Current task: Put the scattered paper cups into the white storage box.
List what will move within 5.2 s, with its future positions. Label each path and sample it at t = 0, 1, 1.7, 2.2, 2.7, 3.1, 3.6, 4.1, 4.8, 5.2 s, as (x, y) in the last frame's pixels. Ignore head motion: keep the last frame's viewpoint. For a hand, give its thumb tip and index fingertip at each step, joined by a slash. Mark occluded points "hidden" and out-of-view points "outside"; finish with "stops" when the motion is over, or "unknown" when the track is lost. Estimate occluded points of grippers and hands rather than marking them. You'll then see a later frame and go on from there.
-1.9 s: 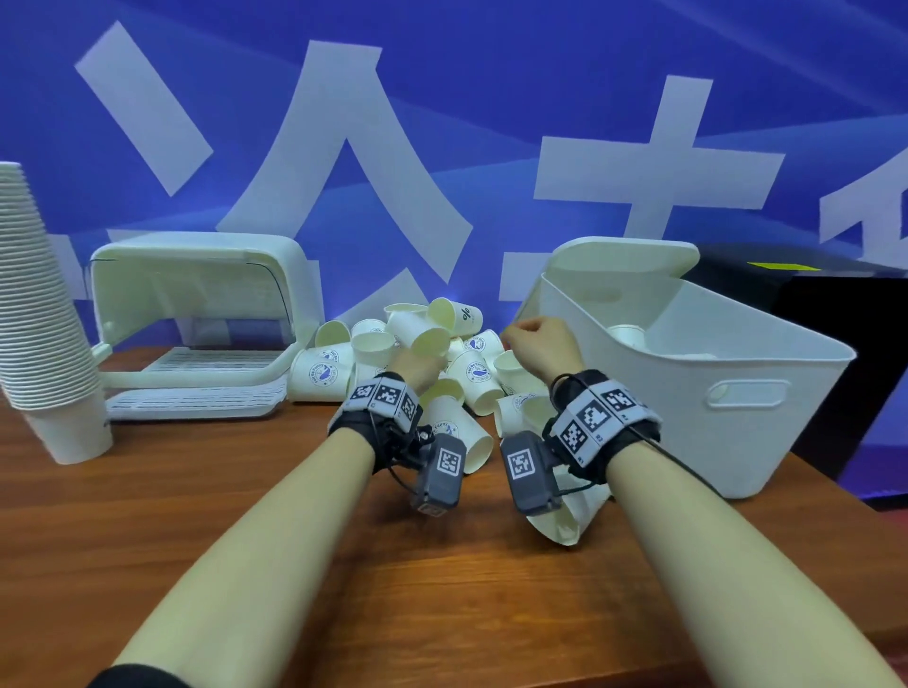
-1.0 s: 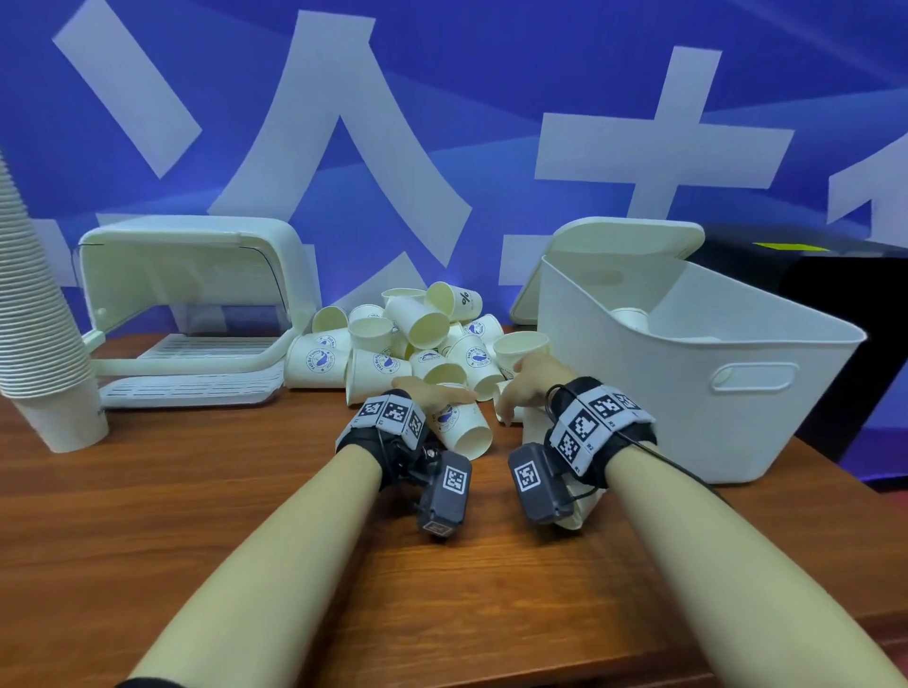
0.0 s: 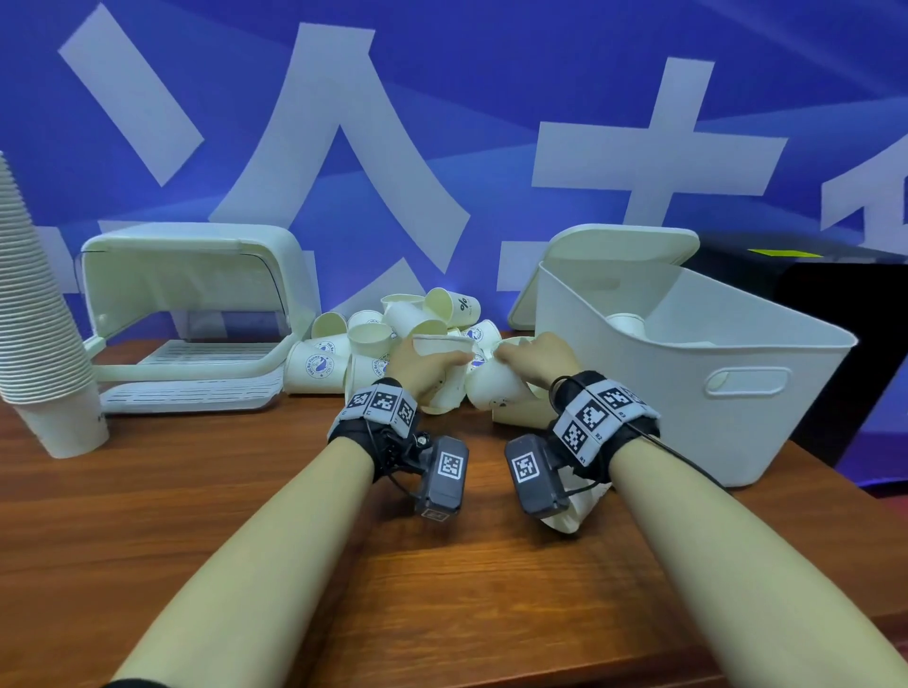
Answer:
white paper cup with blue logo: (443, 372) (505, 217) (621, 251) (630, 327) hidden hidden hidden hidden hidden hidden
white paper cup: (497, 380) (566, 235) (668, 270) hidden hidden hidden hidden hidden hidden hidden
crumpled white paper cup: (575, 506) (575, 506) (575, 506) (575, 506) (575, 506) (575, 506) (575, 506) (509, 468) (466, 435) (442, 417)
white paper cup with blue logo: hidden hidden hidden hidden hidden (528, 399) (528, 399) (528, 399) (502, 398) (505, 405)
left hand: (468, 354)/(459, 348) (534, 236)/(500, 224) (654, 291)/(615, 250) (620, 291)/(619, 282) (542, 282)/(553, 280) (524, 324)/(524, 332) (562, 427)/(551, 432) (537, 446)/(505, 444) (491, 426)/(474, 424) (477, 402)/(453, 401)
right hand: (502, 351)/(510, 365) (551, 229)/(613, 212) (647, 260)/(681, 273) (630, 260)/(645, 265) (607, 223)/(607, 218) (552, 257)/(541, 256) (534, 323)/(521, 325) (519, 378)/(513, 360) (504, 417)/(510, 397) (481, 408)/(507, 399)

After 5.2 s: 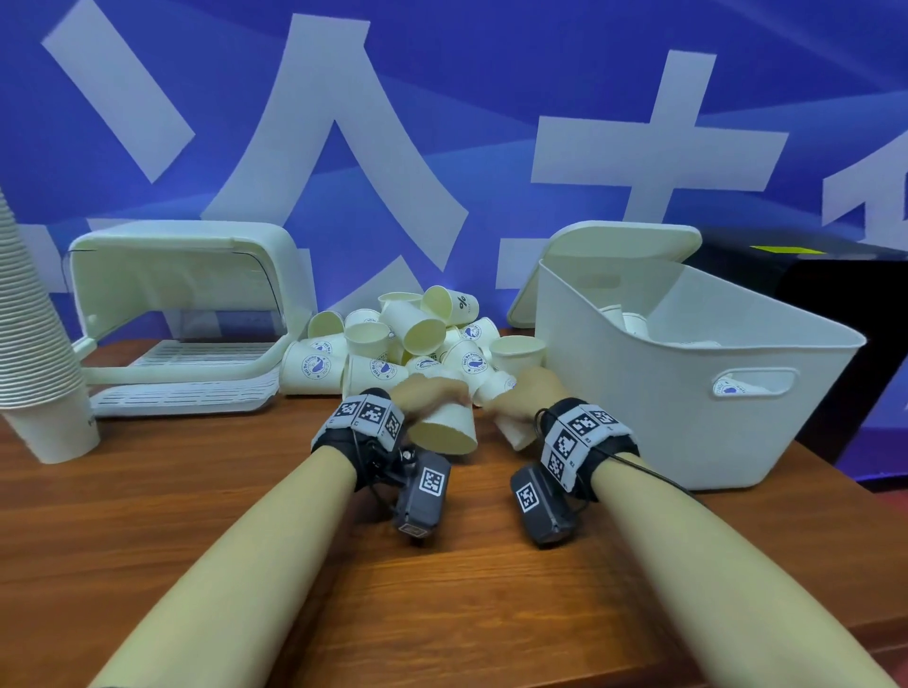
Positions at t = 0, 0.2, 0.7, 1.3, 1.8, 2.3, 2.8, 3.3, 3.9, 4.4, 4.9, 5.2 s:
crumpled white paper cup: (443, 423) (440, 386) (454, 276) (572, 212) (648, 252) (649, 290) hidden hidden hidden hidden hidden hidden
white paper cup with blue logo: (506, 409) (493, 385) (521, 275) (677, 224) (711, 271) (707, 307) hidden hidden hidden hidden hidden hidden
left hand: (477, 403)/(453, 403) (456, 336)/(449, 355) (439, 233)/(438, 254) (577, 213)/(533, 198) (651, 296)/(619, 276) (652, 299)/(638, 313) (617, 267)/(616, 268) (520, 254)/(521, 256) (390, 324)/(388, 317) (384, 369)/(346, 347) (392, 396)/(348, 363) (391, 384)/(349, 364)
right hand: (482, 409)/(507, 400) (461, 357)/(493, 364) (495, 255)/(524, 260) (660, 184)/(720, 179) (691, 265)/(742, 269) (676, 278)/(669, 299) (691, 250)/(679, 276) (579, 226)/(563, 230) (465, 308)/(464, 304) (414, 363)/(444, 344) (404, 400)/(444, 364) (406, 397)/(443, 367)

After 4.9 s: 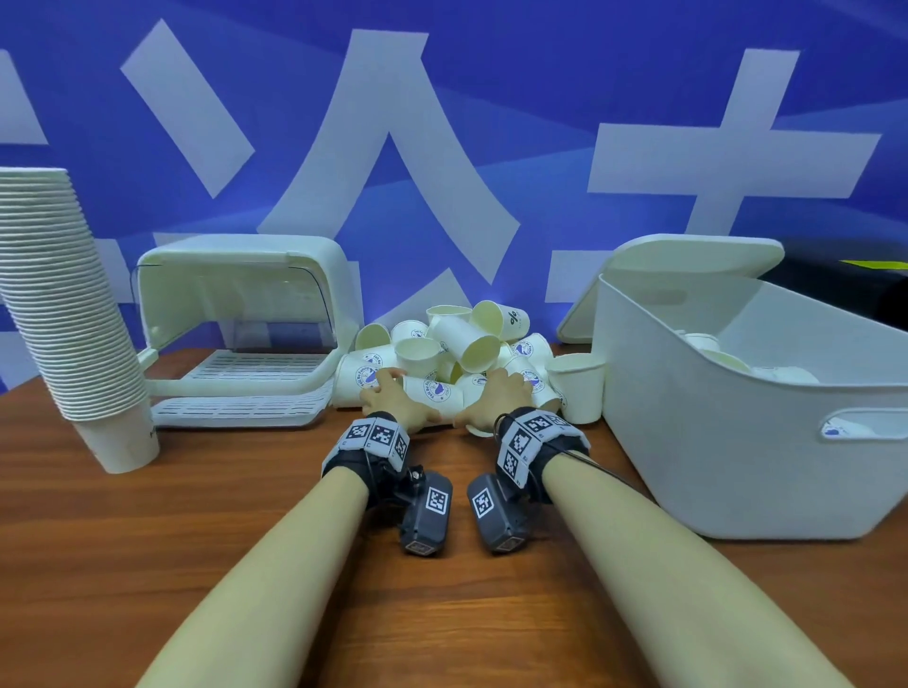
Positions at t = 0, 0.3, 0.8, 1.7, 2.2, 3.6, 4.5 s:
white paper cup with blue logo: (431, 397) (430, 401) (425, 359) (495, 298) (598, 242) (732, 343) hidden
white paper cup with blue logo: (475, 397) (477, 400) (493, 368) (549, 315) (658, 260) (785, 328) hidden
left hand: (442, 415)/(397, 379) (441, 403)/(398, 380) (454, 368)/(405, 351) (533, 268)/(508, 269) (612, 247)/(581, 224) (710, 284)/(695, 271) (555, 280)/(557, 275)
right hand: (455, 420)/(495, 382) (457, 417)/(495, 386) (465, 373)/(518, 346) (510, 274)/(524, 280) (614, 214)/(643, 221) (772, 291)/(784, 296) (583, 268)/(592, 256)

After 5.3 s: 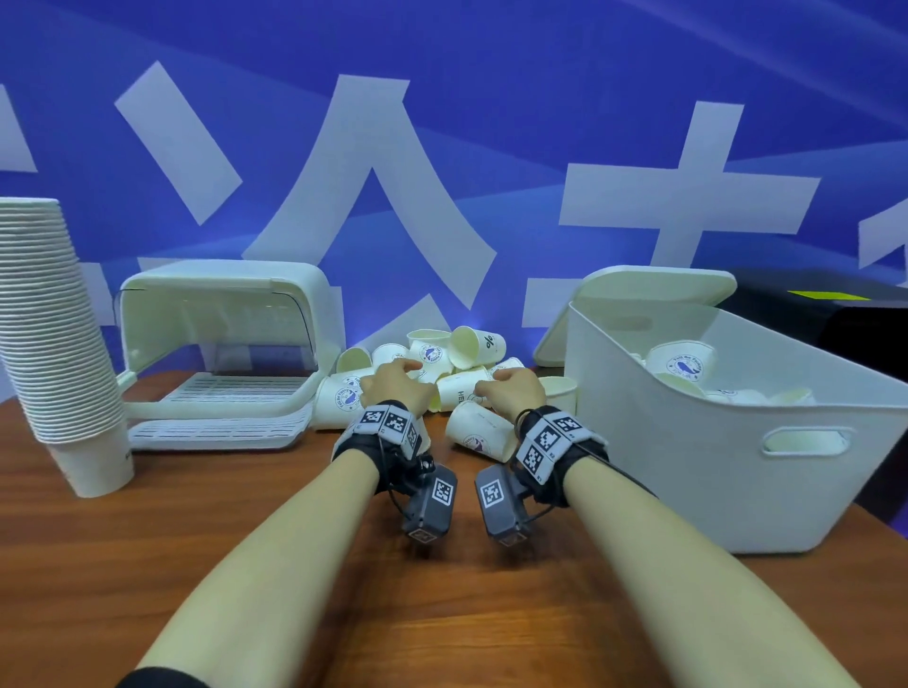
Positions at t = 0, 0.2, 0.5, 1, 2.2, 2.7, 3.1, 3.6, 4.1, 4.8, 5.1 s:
white paper cup with blue logo: (418, 434) (418, 434) (408, 433) (402, 439) (438, 352) (491, 286) (574, 264) (680, 285) (684, 324) hidden hidden
white paper cup with blue logo: (480, 430) (480, 430) (464, 432) (460, 442) (494, 370) (556, 298) (651, 280) (754, 289) (736, 348) hidden hidden
left hand: (425, 385)/(419, 364) (412, 390)/(414, 369) (403, 395)/(408, 376) (406, 404)/(397, 394) (474, 352)/(464, 360) (529, 278)/(495, 291) (595, 267)/(534, 264) (693, 302)/(634, 257) (669, 323)/(649, 301) (664, 315)/(670, 317) (635, 313)/(647, 319)
right hand: (473, 390)/(488, 378) (463, 403)/(486, 383) (453, 437)/(475, 411) (446, 452)/(464, 438) (460, 371)/(473, 366) (514, 293)/(538, 283) (591, 270)/(613, 284) (691, 291)/(698, 300) (702, 329)/(698, 322) (660, 300)/(662, 309) (627, 296)/(632, 307)

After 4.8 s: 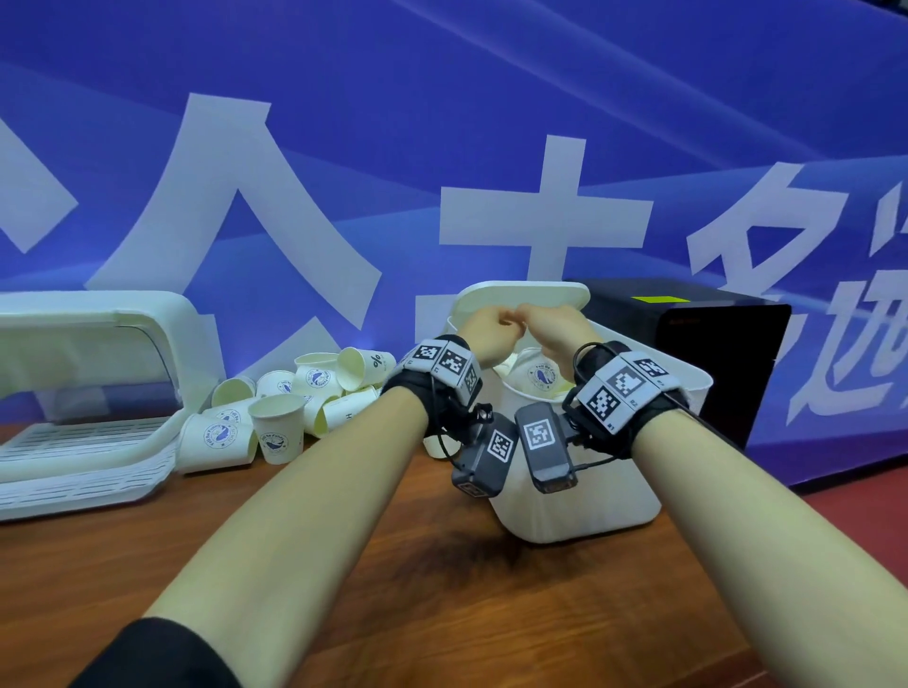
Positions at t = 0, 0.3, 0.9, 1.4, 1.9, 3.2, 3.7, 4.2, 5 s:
white paper cup with blue logo: (278, 427) (278, 427) hidden hidden (274, 423) (278, 408) (275, 408) (274, 409) (289, 423)
left hand: (519, 326)/(527, 327) (491, 325)/(504, 330) (396, 345)/(405, 339) (314, 390)/(315, 377) (301, 411)/(244, 401) (308, 410)/(261, 396) (304, 406)/(262, 405) (305, 406)/(260, 408) (332, 412)/(284, 406)
right hand: (510, 312)/(518, 320) (482, 310)/(484, 320) (388, 334)/(381, 351) (348, 382)/(348, 394) (360, 409)/(377, 411) (333, 379)/(367, 405) (342, 392)/(359, 410) (341, 391)/(348, 407) (318, 412)/(340, 414)

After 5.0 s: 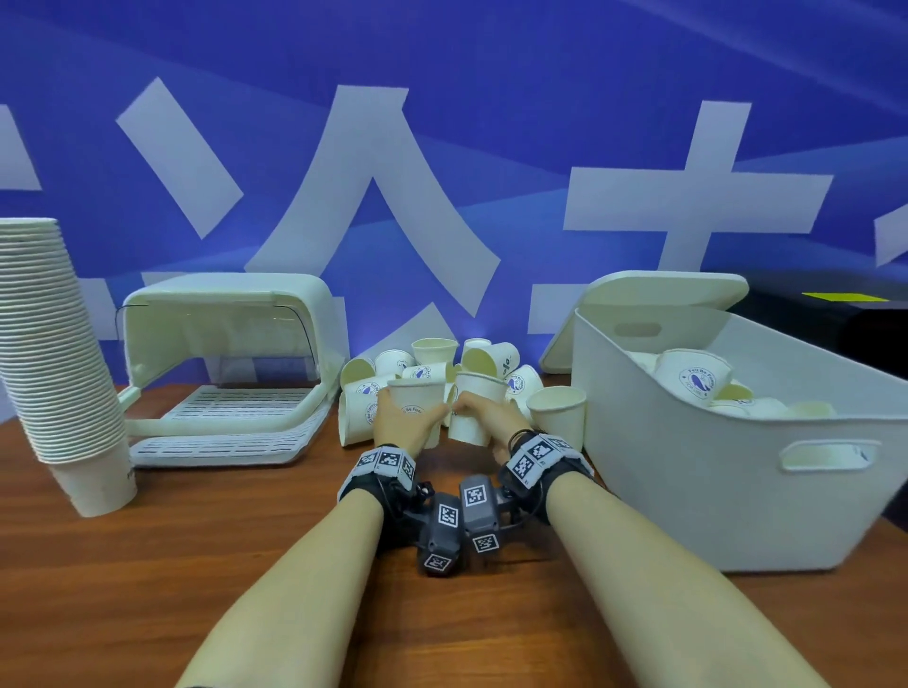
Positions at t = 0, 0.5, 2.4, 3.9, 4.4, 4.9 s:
white paper cup with blue logo: (417, 407) (445, 319) (653, 325) hidden hidden hidden
white paper cup with printed logo: (477, 406) (515, 323) (766, 376) hidden hidden hidden
left hand: (458, 401)/(408, 389) (486, 314)/(455, 308) (659, 347)/(657, 314) (523, 302)/(539, 297) (427, 363)/(434, 351) (385, 400)/(340, 401)
right hand: (446, 399)/(462, 402) (482, 331)/(487, 330) (736, 344)/(735, 342) (574, 290)/(566, 309) (494, 350)/(488, 346) (526, 394)/(569, 384)

